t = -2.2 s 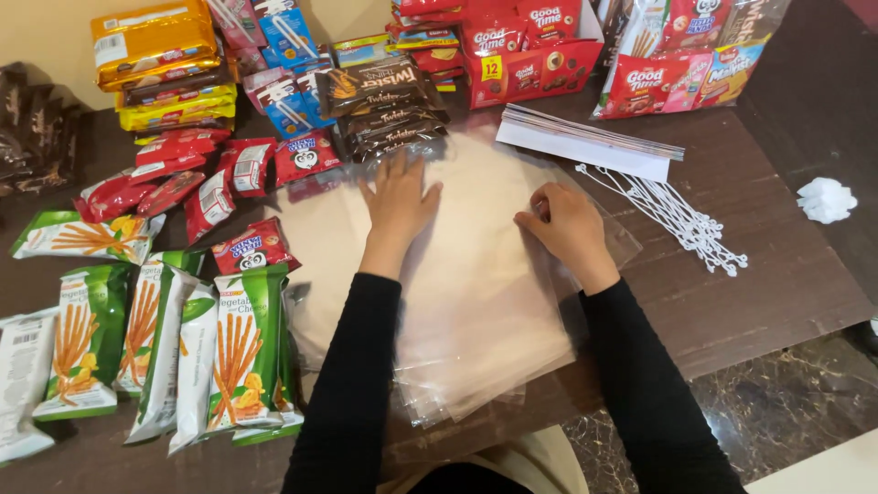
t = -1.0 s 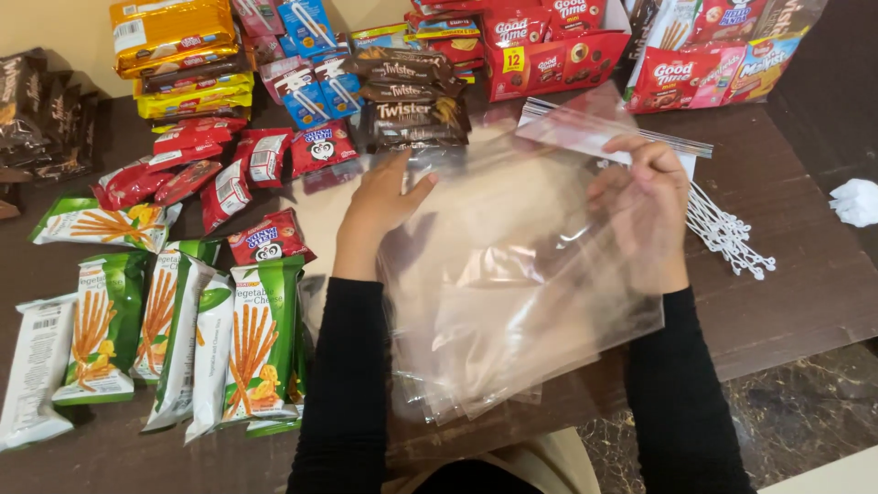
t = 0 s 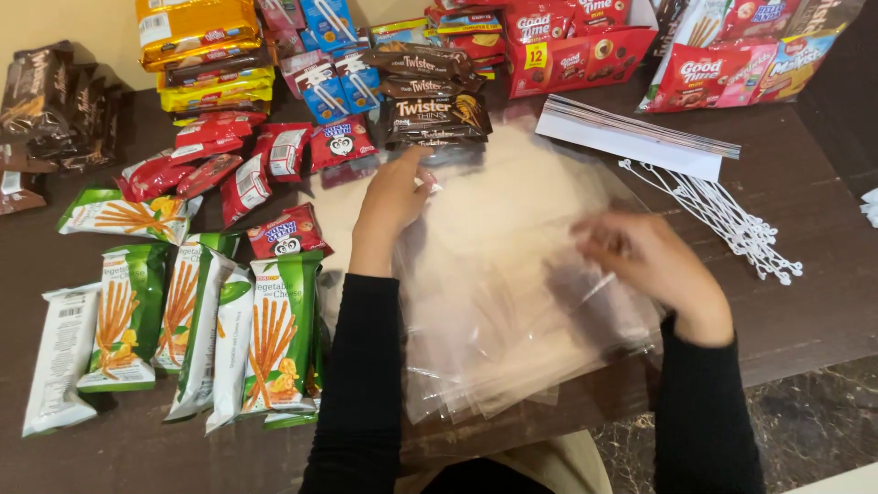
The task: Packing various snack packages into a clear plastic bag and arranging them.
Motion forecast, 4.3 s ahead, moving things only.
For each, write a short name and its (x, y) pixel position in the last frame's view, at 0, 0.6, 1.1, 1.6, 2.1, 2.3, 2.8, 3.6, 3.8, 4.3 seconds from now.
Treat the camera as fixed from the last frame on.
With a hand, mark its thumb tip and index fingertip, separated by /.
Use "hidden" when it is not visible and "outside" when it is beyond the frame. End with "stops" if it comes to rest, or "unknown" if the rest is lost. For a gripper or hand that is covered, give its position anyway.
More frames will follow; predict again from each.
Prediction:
clear plastic bag: (514, 268) (490, 260) (487, 260) (488, 257) (482, 243) (482, 238) (480, 227) (479, 221) stops
left hand: (426, 190)/(432, 156) (403, 203)/(394, 179) (373, 181)/(375, 177) (376, 192)/(364, 159) (358, 140)/(362, 125) (349, 138)/(350, 136) (326, 121)/(334, 132) (343, 136)/(332, 117) (358, 161)/(340, 133) (344, 139)/(349, 130)
right hand: (583, 253)/(571, 230) (534, 240)/(541, 194) (563, 212)/(566, 192) (571, 209)/(591, 185) (581, 193)/(596, 183) (585, 179)/(594, 173) (584, 173)/(592, 172) (591, 171)/(589, 177) stops

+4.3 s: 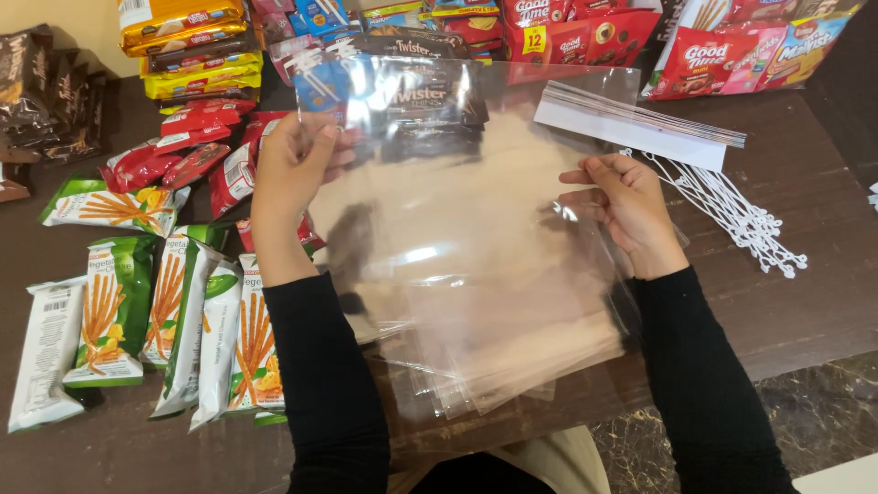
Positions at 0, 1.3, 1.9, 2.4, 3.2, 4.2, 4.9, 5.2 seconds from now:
clear plastic bag: (473, 209) (474, 205) (466, 205) (452, 196) (456, 215) (480, 206) stops
green and white vegetable stick snack pack: (257, 333) (257, 333) (257, 333) (257, 333) (257, 333) (260, 342) (279, 318) (338, 228)
left hand: (331, 129)/(336, 120) (358, 188)/(340, 148) (327, 146)/(311, 121) (563, 232)/(524, 164) (546, 274)/(527, 245) (534, 247)/(530, 236) (533, 246)/(529, 234) (507, 233)/(510, 225)
right hand: (590, 160)/(583, 165) (595, 158)/(587, 160) (589, 161)/(583, 161) (559, 186)/(563, 176) (592, 172)/(604, 191) (302, 278)/(308, 251) (318, 226)/(321, 228) (420, 156)/(417, 148)

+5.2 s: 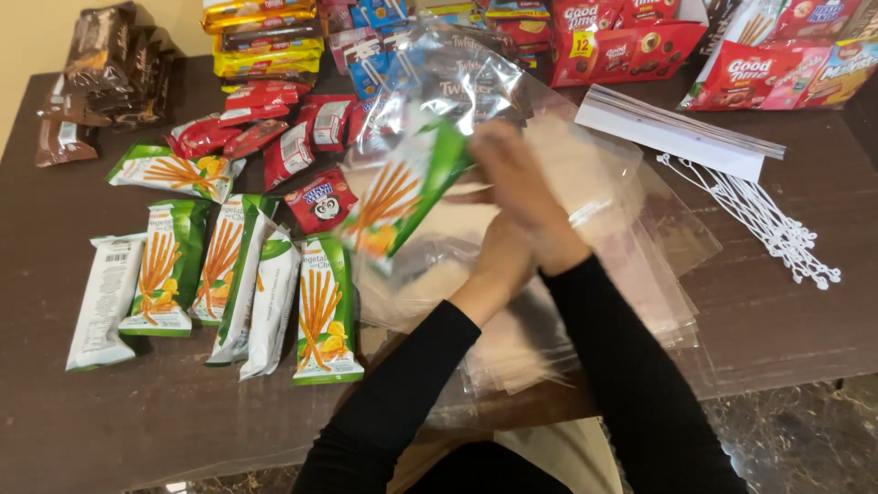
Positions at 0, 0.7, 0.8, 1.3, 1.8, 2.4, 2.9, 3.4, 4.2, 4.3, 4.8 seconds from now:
clear plastic bag: (510, 199) (509, 186) (506, 186) (508, 193) (508, 194) (509, 221) (530, 263) (531, 270) (515, 272) stops
green and white vegetable stick snack pack: (403, 195) (695, 161) (691, 170) (649, 174) (612, 186) (626, 205) (606, 266) (578, 253) (540, 246) (530, 236) (493, 209)
left hand: (541, 228)/(543, 222) (547, 200)/(546, 200) (546, 200)/(545, 198) (570, 217)/(563, 183) (586, 305)/(594, 213) (600, 293)/(628, 281) (670, 381)/(668, 394) (650, 401)/(663, 402) (626, 419)/(633, 419) (620, 419)/(626, 418) (601, 419)/(606, 425)
right hand: (474, 141)/(470, 134) (791, 173)/(778, 170) (790, 178)/(780, 176) (736, 183)/(721, 177) (684, 173)/(670, 180) (684, 221)/(684, 197) (681, 298)/(667, 265) (641, 289)/(634, 250) (573, 307)/(557, 263) (564, 297)/(545, 255) (524, 257)/(507, 223)

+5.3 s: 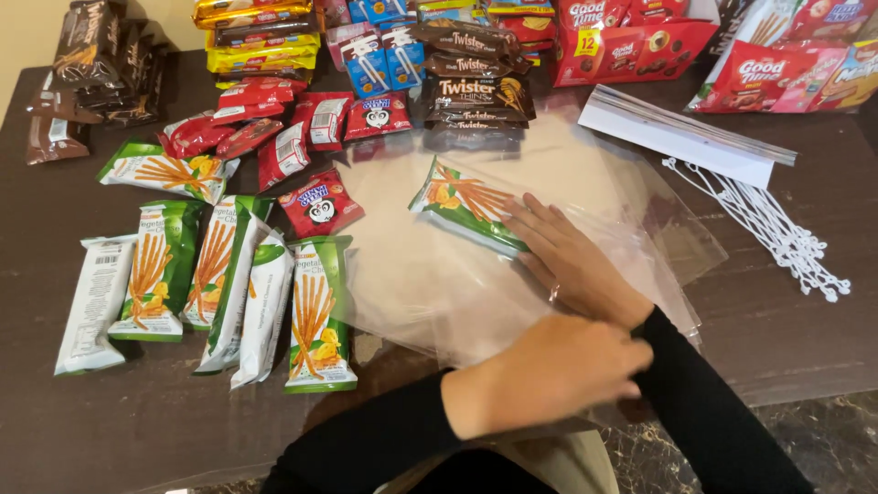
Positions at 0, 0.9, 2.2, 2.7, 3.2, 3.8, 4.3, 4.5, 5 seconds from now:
green and white vegetable stick snack pack: (476, 210) (472, 206) (458, 202) (449, 200) (439, 196) (442, 201) (447, 199) (455, 200) (478, 194)
left hand: (635, 394)/(619, 371) (645, 356)/(669, 298) (641, 341)/(669, 303) (640, 343)/(668, 304) (640, 344)/(669, 308) (650, 359)/(681, 323) (653, 369)/(685, 332) (656, 387)/(684, 327) (530, 378)/(560, 321)
right hand: (520, 257)/(503, 220) (524, 252)/(506, 220) (522, 247)/(520, 224) (522, 255)/(510, 228) (513, 257)/(497, 223) (504, 255)/(478, 225) (498, 266)/(481, 221) (513, 272)/(492, 221) (537, 253)/(508, 224)

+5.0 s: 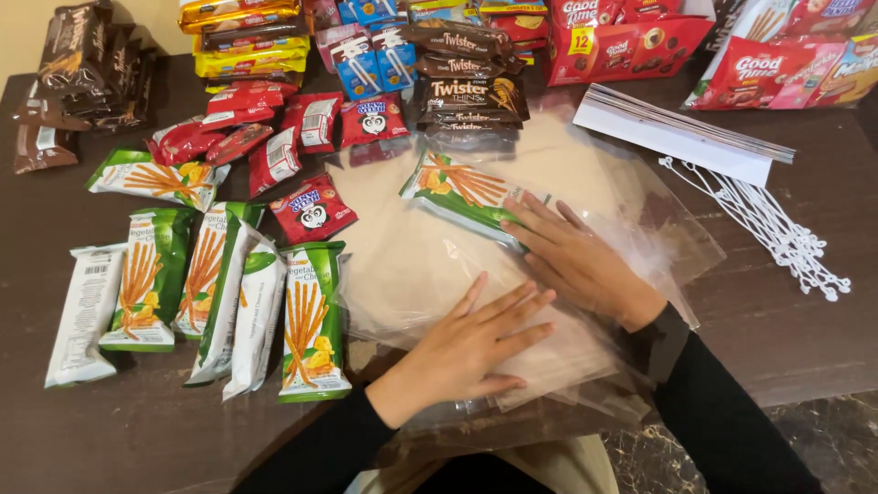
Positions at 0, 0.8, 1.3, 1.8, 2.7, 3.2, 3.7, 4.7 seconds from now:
green and white vegetable stick snack pack: (471, 198) (462, 186) (462, 186) (460, 180) (462, 194) stops
left hand: (525, 384)/(555, 327) (526, 376)/(535, 351) (518, 370)/(505, 364) (524, 360)/(535, 344) (472, 289)/(467, 246) (476, 302)/(469, 247) stops
right hand: (531, 256)/(502, 228) (513, 254)/(491, 215) (525, 255)/(488, 232) (506, 241)/(480, 216) (509, 262)/(480, 236) stops

